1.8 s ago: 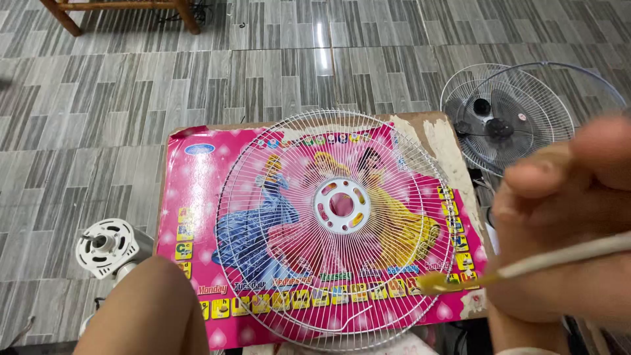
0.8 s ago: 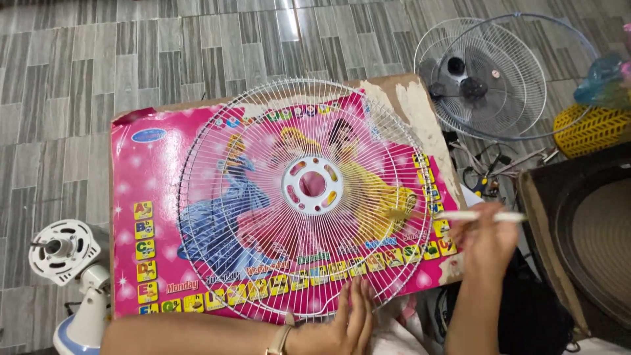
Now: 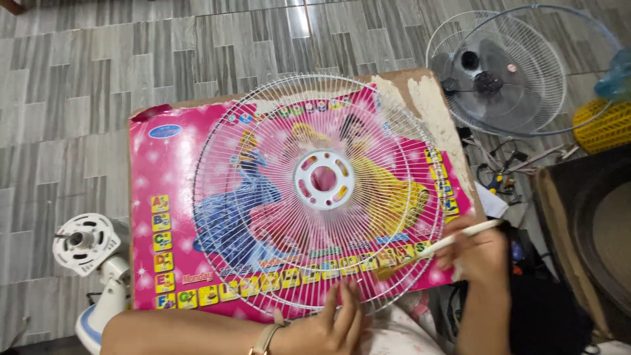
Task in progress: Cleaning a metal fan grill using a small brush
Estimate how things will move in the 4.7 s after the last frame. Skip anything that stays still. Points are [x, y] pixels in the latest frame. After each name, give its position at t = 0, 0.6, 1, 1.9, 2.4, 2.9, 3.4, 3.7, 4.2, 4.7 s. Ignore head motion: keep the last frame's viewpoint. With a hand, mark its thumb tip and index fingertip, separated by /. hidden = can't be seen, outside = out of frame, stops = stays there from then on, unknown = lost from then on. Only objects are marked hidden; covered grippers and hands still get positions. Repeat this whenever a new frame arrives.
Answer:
white wire fan grill: [323, 179] [325, 184] [325, 184] [324, 189] [324, 177] [331, 166] [328, 167] stops
small white-handled brush: [439, 247] [438, 266] [458, 247] [496, 215] [514, 226] [463, 224] [402, 267] [416, 264] [446, 243] [425, 261]
left hand: [362, 313]/[355, 290] [359, 309]/[358, 296] [358, 313]/[356, 295] [335, 291]/[329, 217] [312, 285]/[333, 232] [334, 268]/[339, 196] [347, 286]/[348, 209] [345, 293]/[348, 210] [341, 294]/[347, 214] [343, 274]/[348, 212]
right hand: [457, 235]/[452, 228] [464, 250]/[451, 256] [497, 233]/[480, 241] [531, 232]/[518, 220] [558, 241]/[537, 227] [495, 226]/[481, 218] [432, 265]/[418, 259] [438, 261]/[430, 255] [472, 236]/[467, 230] [454, 244]/[437, 245]

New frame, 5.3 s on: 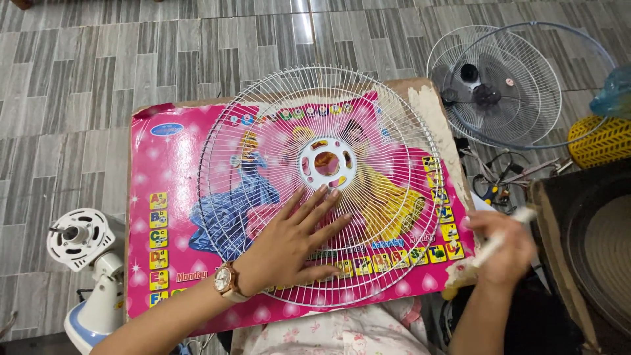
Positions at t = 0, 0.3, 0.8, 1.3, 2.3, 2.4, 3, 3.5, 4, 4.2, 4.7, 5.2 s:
white wire fan grill: [327, 165] [326, 165] [324, 166] [326, 165] [305, 181] [305, 181] [305, 181] [305, 181] [326, 174] [327, 167] stops
small white-handled brush: [488, 251] [444, 241] [493, 253] [460, 231] [562, 163] [563, 200] [480, 147] [466, 217] [569, 254] [515, 213] [494, 219] [446, 237]
left hand: [341, 271]/[349, 212] [341, 275]/[348, 213] [329, 283]/[336, 215] [354, 293]/[351, 217] [169, 255]/[230, 81] [139, 279]/[227, 81] outside/[373, 169] [256, 336]/[309, 94] [354, 292]/[375, 254] [346, 276]/[365, 253] [365, 287]/[366, 281] [370, 301]/[367, 296]
right hand: [513, 225]/[480, 225] [453, 210]/[441, 223] [538, 240]/[503, 246] [481, 224]/[477, 224] outside/[583, 192] outside/[586, 211] [402, 219]/[417, 206] [390, 230]/[402, 219] [623, 246]/[590, 212] [521, 209]/[513, 204] [478, 209]/[471, 214] [431, 234]/[445, 229]

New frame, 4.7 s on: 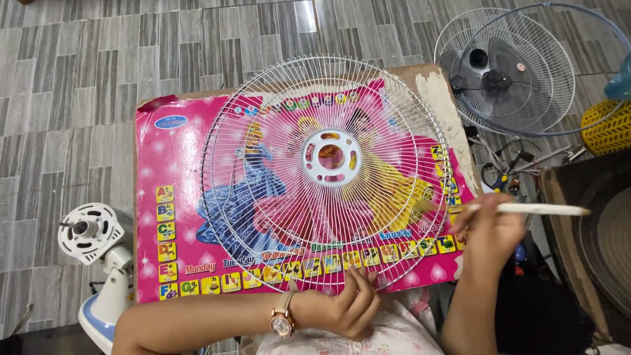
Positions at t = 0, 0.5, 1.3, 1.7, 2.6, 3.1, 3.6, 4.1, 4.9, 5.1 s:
white wire fan grill: [331, 158] [331, 158] [330, 160] [329, 157] [330, 159] [331, 160] [337, 171] stops
small white-handled brush: [503, 208] [453, 227] [448, 225] [432, 242] [448, 239] [453, 230] [488, 254] [498, 224] [467, 230] [454, 250]
left hand: [371, 278]/[372, 272] [376, 292]/[373, 287] [378, 293]/[373, 289] [379, 295]/[373, 289] [375, 300]/[367, 294] [369, 282]/[384, 276] [365, 287]/[366, 277] [370, 315]/[377, 313] [370, 324]/[381, 319] [372, 322]/[379, 317]
right hand: [487, 198]/[479, 204] [437, 224]/[452, 220] [438, 217]/[445, 217] [428, 233]/[434, 231] [445, 233]/[448, 225] [440, 228]/[441, 208] [478, 254]/[475, 247] [517, 210]/[509, 216] [464, 225]/[487, 231] [465, 239]/[483, 240]

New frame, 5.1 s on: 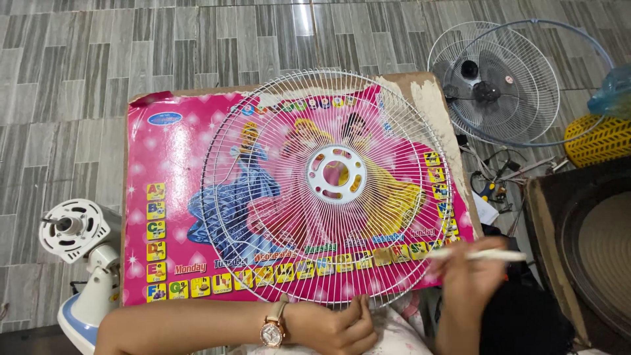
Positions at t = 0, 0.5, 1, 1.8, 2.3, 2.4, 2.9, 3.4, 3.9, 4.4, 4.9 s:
white wire fan grill: [336, 175] [337, 173] [337, 174] [338, 173] [337, 173] [339, 172] [336, 172] [340, 163] [335, 148] stops
small white-handled brush: [449, 254] [431, 257] [472, 233] [442, 256] [432, 264] [464, 247] [474, 248] [452, 246] [429, 239] [465, 229] [429, 245]
left hand: [366, 325]/[373, 320] [366, 324]/[372, 320] [368, 320]/[372, 317] [370, 320]/[372, 316] [370, 319]/[371, 314] [371, 319]/[372, 314] [358, 309]/[367, 309] [304, 265]/[302, 205] [356, 269]/[350, 232] [353, 275]/[353, 240] [351, 274]/[352, 240]
right hand: [459, 244]/[477, 246] [444, 249]/[459, 246] [473, 230]/[507, 221] [455, 245]/[477, 242] [450, 251]/[478, 247] [468, 243]/[492, 242] [482, 241]/[503, 229] [444, 240]/[441, 219] [439, 233]/[433, 228] [465, 229]/[460, 227] [441, 239]/[438, 234]

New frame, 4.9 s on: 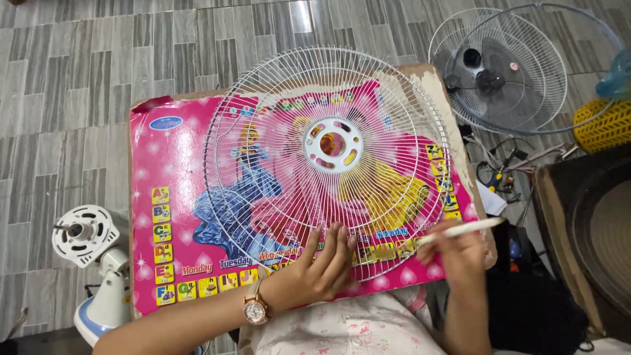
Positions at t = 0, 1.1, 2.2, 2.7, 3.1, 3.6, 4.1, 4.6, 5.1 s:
small white-handled brush: [434, 237] [431, 222] [407, 239] [406, 238] [384, 253] [415, 241] [404, 228] [385, 237] [400, 232]
left hand: [353, 268]/[353, 234] [356, 267]/[352, 233] [343, 254]/[348, 224] [347, 257]/[351, 227] [353, 278]/[353, 229] [348, 262]/[350, 225] [349, 268]/[350, 220] [345, 269]/[346, 220] [343, 279]/[349, 224]
right hand: [446, 230]/[442, 225] [443, 220]/[442, 214] [413, 237]/[412, 231] [407, 241]/[407, 235] [388, 251]/[388, 243] [426, 238]/[428, 230] [408, 228]/[409, 223] [388, 234]/[389, 229] [395, 235]/[397, 228]

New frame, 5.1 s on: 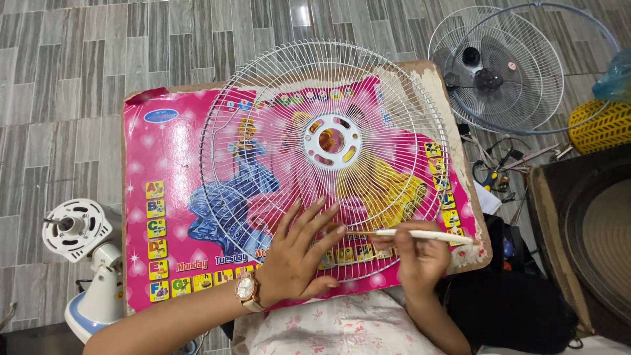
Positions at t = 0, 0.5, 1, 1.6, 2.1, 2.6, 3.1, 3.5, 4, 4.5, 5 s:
white wire fan grill: [331, 141] [331, 143] [329, 145] [337, 146] [344, 137] [338, 139] stops
small white-handled brush: [396, 234] [470, 227] [487, 250] [443, 237] [455, 209] [386, 241] [401, 231] [432, 216] [422, 226] [448, 219] [453, 224]
left hand: [340, 280]/[346, 226] [351, 260]/[351, 226] [341, 273]/[349, 230] [279, 264]/[279, 213] [360, 288]/[358, 261] [361, 293]/[352, 265] [357, 294]/[351, 266] [358, 290]/[352, 266] [356, 288]/[353, 265] [355, 287]/[353, 266] [346, 277]/[354, 268]
right hand: [391, 237]/[393, 230] [474, 224]/[473, 220] [513, 233]/[486, 240] [453, 216]/[438, 234] [470, 209]/[461, 208] [408, 231]/[411, 225] [420, 221]/[421, 217] [455, 206]/[453, 204] [445, 216]/[444, 216] [460, 215]/[457, 213] [466, 220]/[465, 217]

